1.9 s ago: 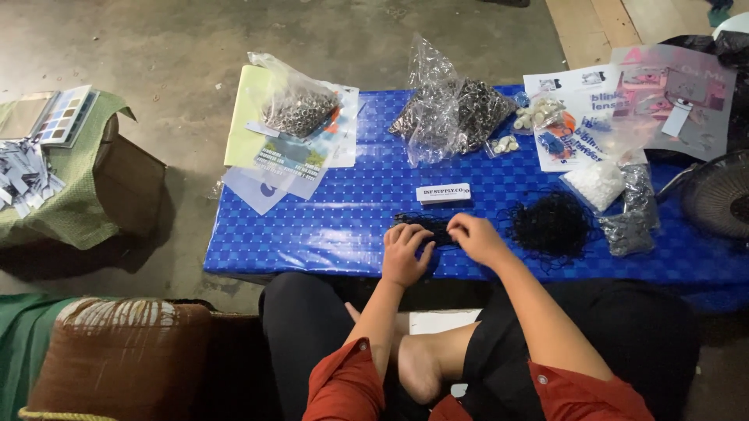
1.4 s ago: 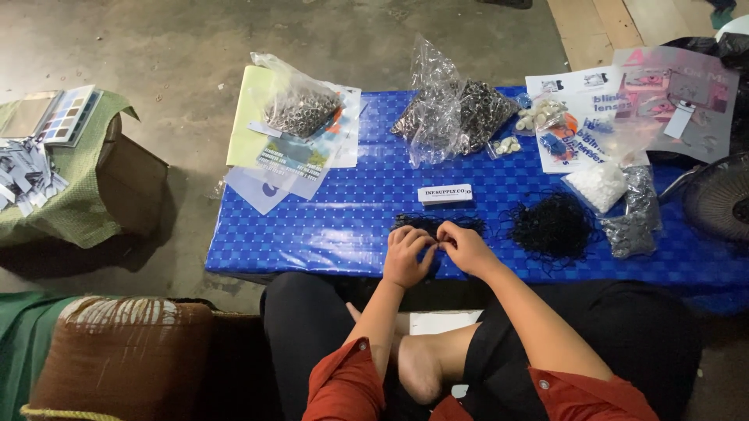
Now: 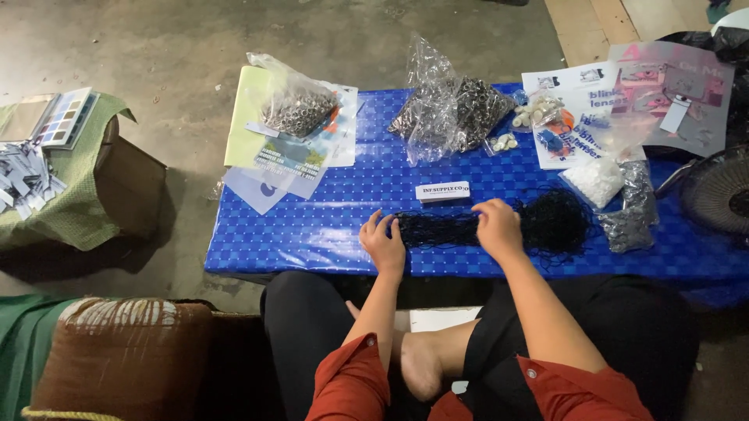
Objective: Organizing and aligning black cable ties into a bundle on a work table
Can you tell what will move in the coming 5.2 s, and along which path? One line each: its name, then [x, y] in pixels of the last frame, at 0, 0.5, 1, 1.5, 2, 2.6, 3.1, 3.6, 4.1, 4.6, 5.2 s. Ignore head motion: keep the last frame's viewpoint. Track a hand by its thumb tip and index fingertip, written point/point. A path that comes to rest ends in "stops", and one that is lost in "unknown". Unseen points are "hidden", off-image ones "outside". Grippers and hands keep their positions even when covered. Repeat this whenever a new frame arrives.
black cable tie: hidden hidden hidden [505, 204] [494, 206] [450, 236] [441, 221] [436, 223] hidden hidden hidden
left hand: [396, 221]/[392, 219] [400, 227]/[405, 223] [402, 229]/[409, 227] [402, 230]/[410, 227] [415, 237]/[422, 233] [448, 239]/[445, 239] [408, 226]/[407, 228] [398, 228]/[395, 230] [396, 230]/[394, 227] [393, 230]/[394, 226] [413, 233]/[416, 227]
right hand: [483, 215]/[473, 211] [517, 226]/[510, 220] [507, 234]/[508, 229] [505, 194]/[504, 193] [491, 199]/[492, 193] [454, 234]/[452, 239] [476, 220]/[474, 223] [480, 223]/[477, 225] [535, 198]/[531, 196] [525, 219]/[519, 221] [503, 199]/[504, 197]

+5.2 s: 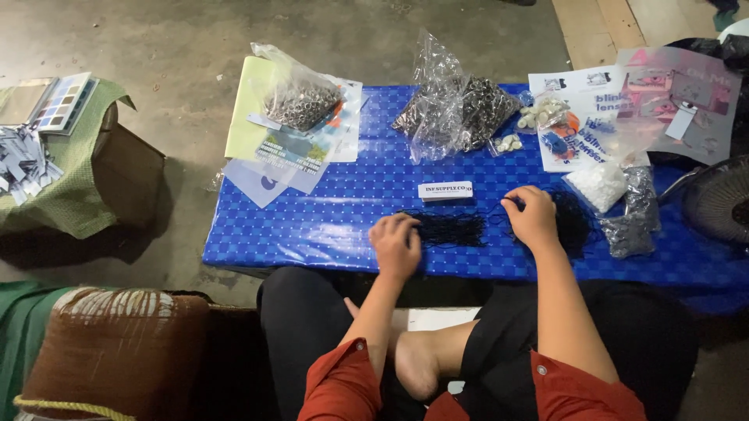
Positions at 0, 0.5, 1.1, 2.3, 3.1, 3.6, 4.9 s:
black cable tie: [503, 208] [481, 218] [465, 216] [442, 233] hidden hidden hidden
left hand: [413, 231]/[417, 226] [476, 227]/[476, 219] [442, 219]/[442, 218] [395, 242]/[394, 242] [476, 237]/[474, 234] [469, 234]/[467, 236] [399, 241]/[395, 244]
right hand: [506, 200]/[506, 198] [486, 217]/[480, 217] [491, 218]/[486, 220] [489, 229]/[487, 234] [482, 227]/[477, 230] [483, 228]/[477, 229] [532, 209]/[533, 208]

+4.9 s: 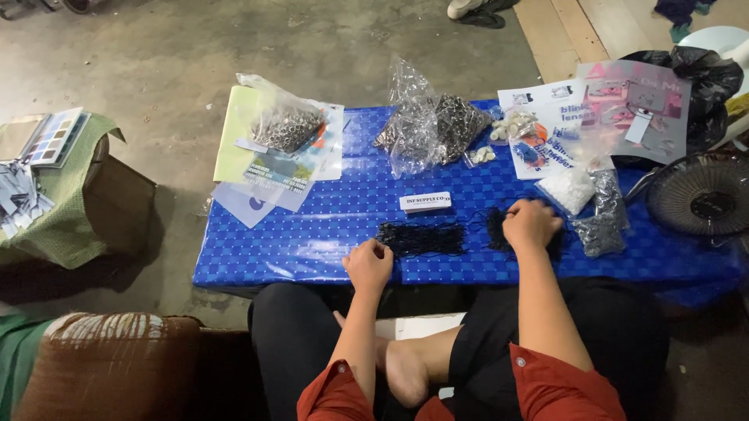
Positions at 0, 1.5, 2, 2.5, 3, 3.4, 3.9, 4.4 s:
black cable tie: hidden [479, 210] [475, 216] [469, 218] [433, 226] [424, 242] hidden hidden
left hand: [386, 252]/[382, 255] [473, 218]/[479, 208] [471, 219]/[473, 216] [461, 215]/[460, 214] [395, 231]/[396, 226] [385, 249]/[387, 246] [383, 250]/[386, 247] [402, 251]/[407, 248]
right hand: [510, 214]/[511, 214] [484, 208]/[480, 199] [477, 215]/[475, 213] [478, 216]/[476, 215] [470, 227]/[468, 227] [460, 244]/[459, 248] [477, 217]/[472, 209] [488, 237]/[484, 231]

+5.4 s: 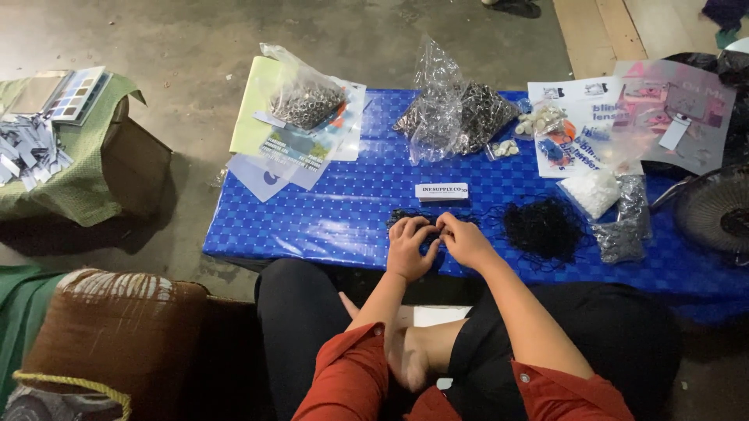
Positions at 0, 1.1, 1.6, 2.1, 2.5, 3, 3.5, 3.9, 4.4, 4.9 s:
black cable tie: [439, 232] [426, 217] hidden hidden hidden hidden hidden hidden hidden hidden
black cable tie: hidden hidden hidden hidden [457, 219] [441, 233] [440, 232] [431, 218] hidden hidden
left hand: [437, 241]/[436, 233] [397, 217]/[394, 221] [401, 219]/[399, 214] [398, 221]/[399, 215] [412, 226]/[416, 220] [439, 238]/[437, 230] [434, 232]/[432, 226] [393, 219]/[389, 219] [397, 226]/[394, 225] [395, 226]/[397, 221]
right hand: [443, 236]/[438, 230] [473, 219]/[460, 220] [507, 211]/[503, 209] [508, 232]/[504, 231] [460, 218]/[462, 216] [444, 234]/[439, 234] [447, 227]/[444, 230] [474, 216]/[471, 220] [478, 217]/[476, 216] [573, 179]/[574, 170]

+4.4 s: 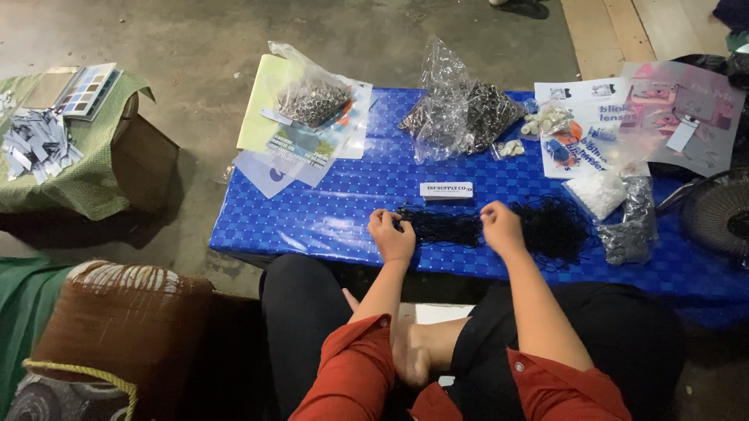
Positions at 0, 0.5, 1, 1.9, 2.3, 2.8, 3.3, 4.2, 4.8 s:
black cable tie: hidden hidden hidden [480, 211] [447, 230] [438, 214] hidden hidden hidden
black cable tie: hidden hidden hidden hidden hidden hidden hidden [482, 209] [446, 229]
left hand: [402, 225]/[399, 223] [400, 225]/[403, 219] [399, 224]/[402, 217] [425, 227]/[426, 223] [446, 237]/[444, 229] [403, 218]/[402, 215] [404, 224]/[407, 224] [413, 227]/[418, 225] [441, 238]/[444, 228]
right hand: [483, 217]/[482, 216] [580, 180]/[581, 171] [571, 192]/[572, 188] [483, 209]/[484, 205] [448, 231]/[445, 226] [477, 214]/[474, 212] [489, 217]/[486, 217] [482, 213]/[487, 214] [448, 231]/[444, 221]

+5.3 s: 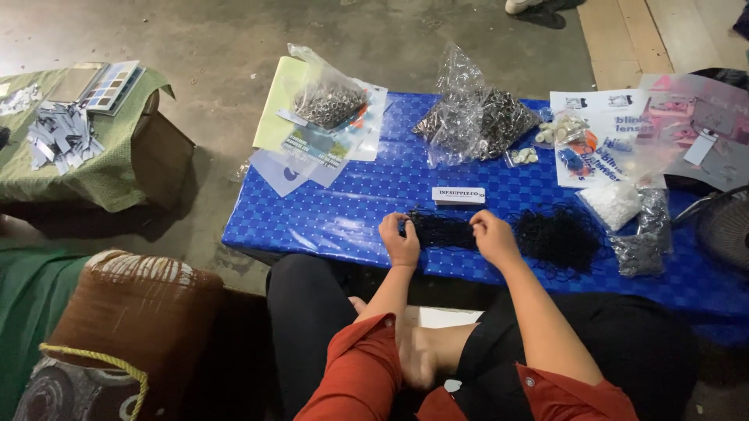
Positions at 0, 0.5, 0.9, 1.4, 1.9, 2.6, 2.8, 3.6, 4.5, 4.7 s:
black cable tie: hidden hidden hidden hidden [522, 219] [455, 234] [454, 235] [446, 219] hidden hidden
left hand: [407, 223]/[408, 221] [411, 228]/[407, 231] [411, 229]/[408, 229] [410, 229]/[407, 223] [409, 223]/[402, 213] [455, 242]/[454, 229] [451, 238]/[448, 233] [413, 217]/[409, 220] [415, 223]/[416, 219] [413, 223]/[417, 220]
right hand: [477, 226]/[472, 224] [489, 231]/[482, 230] [488, 233]/[483, 231] [485, 230]/[486, 230] [526, 220]/[523, 218] [461, 236]/[456, 234] [456, 234]/[451, 235] [494, 224]/[485, 222] [517, 221]/[510, 217] [516, 230]/[518, 225]

